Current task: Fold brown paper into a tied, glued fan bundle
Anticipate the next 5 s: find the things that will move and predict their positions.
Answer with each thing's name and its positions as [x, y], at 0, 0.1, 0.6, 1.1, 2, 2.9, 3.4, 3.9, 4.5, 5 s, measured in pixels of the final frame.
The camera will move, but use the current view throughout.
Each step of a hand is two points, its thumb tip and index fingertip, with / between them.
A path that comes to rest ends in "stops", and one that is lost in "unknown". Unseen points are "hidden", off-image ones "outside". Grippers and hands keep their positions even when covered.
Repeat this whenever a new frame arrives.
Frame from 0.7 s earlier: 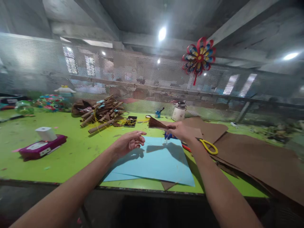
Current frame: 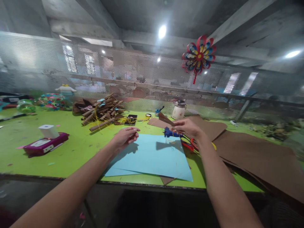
pleated brown paper bundle: [166, 120] [166, 119] [169, 124] [168, 126] [167, 127] [164, 130] [162, 127] [152, 138] [150, 134] [142, 121]
left hand: [138, 131]/[139, 131] [139, 132]/[140, 133] [140, 136]/[142, 138] [137, 129]/[137, 132] [135, 128]/[133, 131] [130, 131]/[127, 133] [126, 131]/[124, 134] [139, 123]/[140, 122] [159, 124]/[162, 129] [140, 112]/[144, 113]
right hand: [173, 129]/[170, 126] [174, 129]/[170, 126] [177, 132]/[173, 131] [177, 134]/[173, 130] [177, 134]/[172, 132] [175, 135]/[172, 133] [174, 133]/[170, 131] [164, 137]/[159, 134] [164, 124]/[161, 119] [145, 134]/[145, 134]

